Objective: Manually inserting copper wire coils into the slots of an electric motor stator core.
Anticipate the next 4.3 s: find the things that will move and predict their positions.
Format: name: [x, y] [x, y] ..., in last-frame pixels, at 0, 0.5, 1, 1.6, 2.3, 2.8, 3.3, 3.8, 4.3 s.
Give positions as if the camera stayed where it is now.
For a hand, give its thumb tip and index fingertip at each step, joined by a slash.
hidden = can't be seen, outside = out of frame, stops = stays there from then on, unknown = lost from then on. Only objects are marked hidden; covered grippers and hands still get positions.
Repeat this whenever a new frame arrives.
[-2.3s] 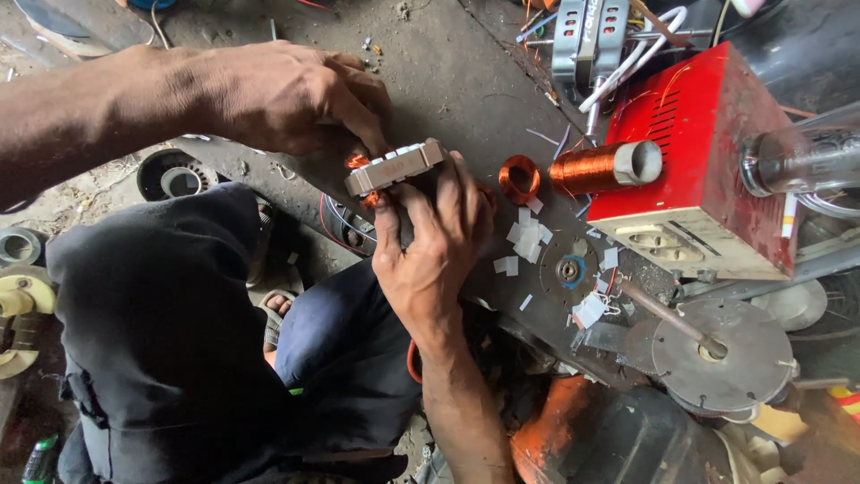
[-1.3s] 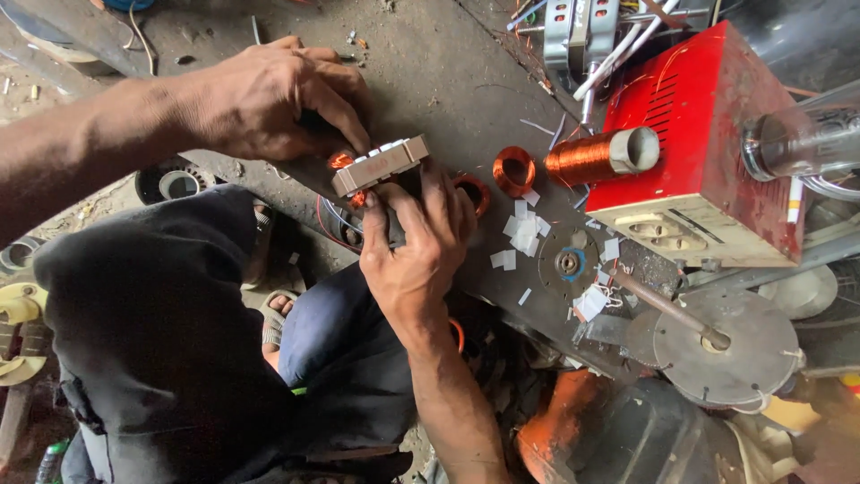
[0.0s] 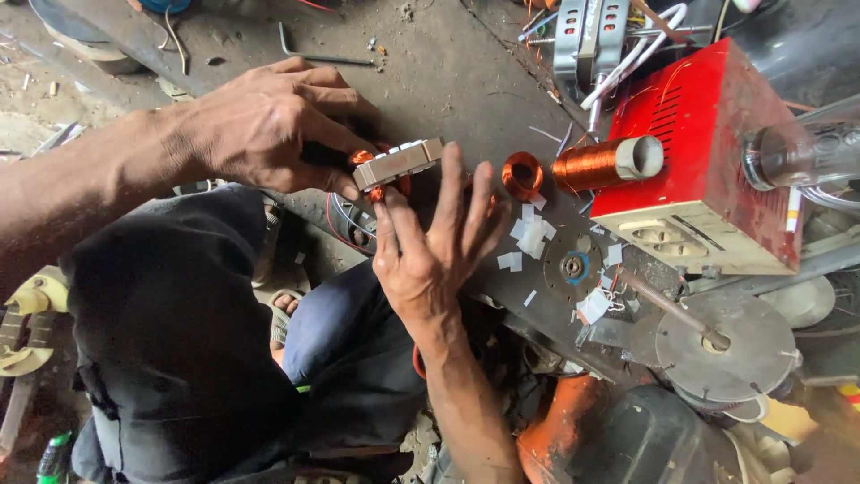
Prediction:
small white insulation paper piece: [504, 261] [491, 269] [478, 277] [413, 282] [406, 288] [403, 289] [394, 259] [385, 229] [376, 201]
left hand: [342, 199]/[363, 160] [307, 189]/[351, 140] [383, 342]/[395, 335] [406, 290]/[397, 298] [417, 314]/[416, 290] [412, 307]/[415, 284] [411, 305]/[419, 290] [407, 284]/[402, 271] [354, 191]/[377, 174]
right hand: [378, 199]/[387, 193] [430, 248]/[443, 230] [475, 293]/[475, 280] [409, 285]/[416, 279] [398, 289]/[406, 288] [400, 286]/[398, 291] [394, 288]/[404, 291] [402, 272]/[402, 275] [386, 217]/[387, 207]

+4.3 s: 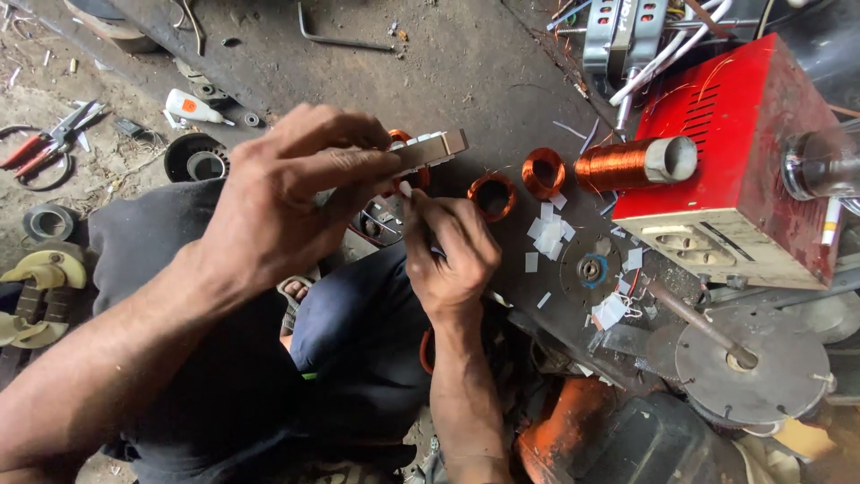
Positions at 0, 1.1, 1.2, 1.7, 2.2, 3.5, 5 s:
left hand: [385, 178]/[411, 161] [381, 178]/[408, 159] [379, 179]/[407, 158] [375, 176]/[405, 156] [376, 178]/[404, 159] [386, 185]/[392, 91] [317, 107]/[326, 84]
right hand: [412, 205]/[414, 195] [408, 194]/[409, 179] [411, 194]/[408, 178] [403, 188]/[407, 175] [401, 186]/[401, 172] [417, 256]/[422, 235] [397, 429]/[394, 413]

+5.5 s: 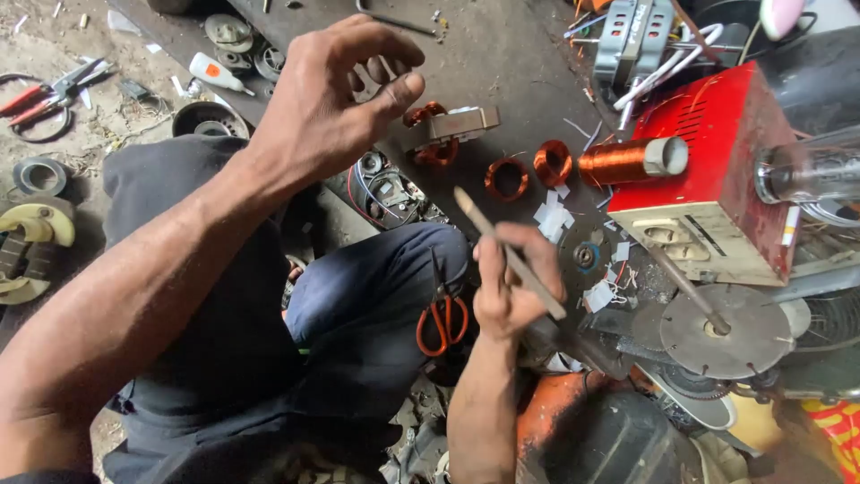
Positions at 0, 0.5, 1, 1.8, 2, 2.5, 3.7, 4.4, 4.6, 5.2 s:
thin flat stick tool: [509, 253] [483, 218] [480, 206] [484, 222] [476, 207] [486, 217] [490, 217] [472, 218] [477, 224] [463, 218]
left hand: [417, 82]/[416, 61] [456, 116]/[456, 72] [458, 132]/[451, 114] [455, 129]/[442, 113] [457, 134]/[443, 107] [450, 129]/[469, 79] [448, 135]/[459, 97] [443, 128]/[473, 68] [443, 125]/[469, 75] [451, 132]/[472, 75]
right hand: [491, 242]/[502, 228] [460, 187]/[466, 171] [464, 183]/[469, 160] [463, 189]/[467, 171] [462, 178]/[461, 163] [469, 191]/[474, 180] [461, 181]/[465, 173] [458, 194]/[462, 179] [460, 195]/[466, 180] [452, 189]/[455, 175]

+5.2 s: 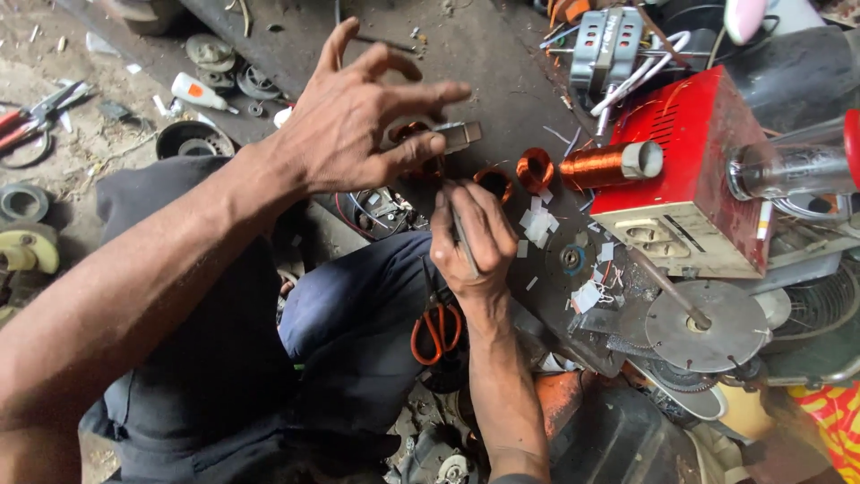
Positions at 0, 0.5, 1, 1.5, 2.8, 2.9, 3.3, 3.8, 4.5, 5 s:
thin flat stick tool: [458, 227] [488, 219] [455, 223] [473, 214] [467, 218] [465, 220] [459, 219] [454, 216] [468, 216] [462, 224]
left hand: [445, 144]/[464, 87] [442, 142]/[462, 97] [444, 136]/[453, 92] [444, 139]/[455, 90] [431, 150]/[468, 69] [431, 152]/[469, 67] [396, 128]/[464, 124] [403, 119]/[468, 126] [413, 123]/[467, 126] [417, 127]/[470, 124]
right hand: [447, 199]/[450, 185] [471, 194]/[476, 185] [445, 190]/[448, 179] [451, 189]/[455, 176] [448, 190]/[449, 180] [447, 190]/[447, 177] [441, 185]/[444, 173] [444, 185]/[447, 174] [452, 190]/[456, 178] [451, 199]/[453, 186]

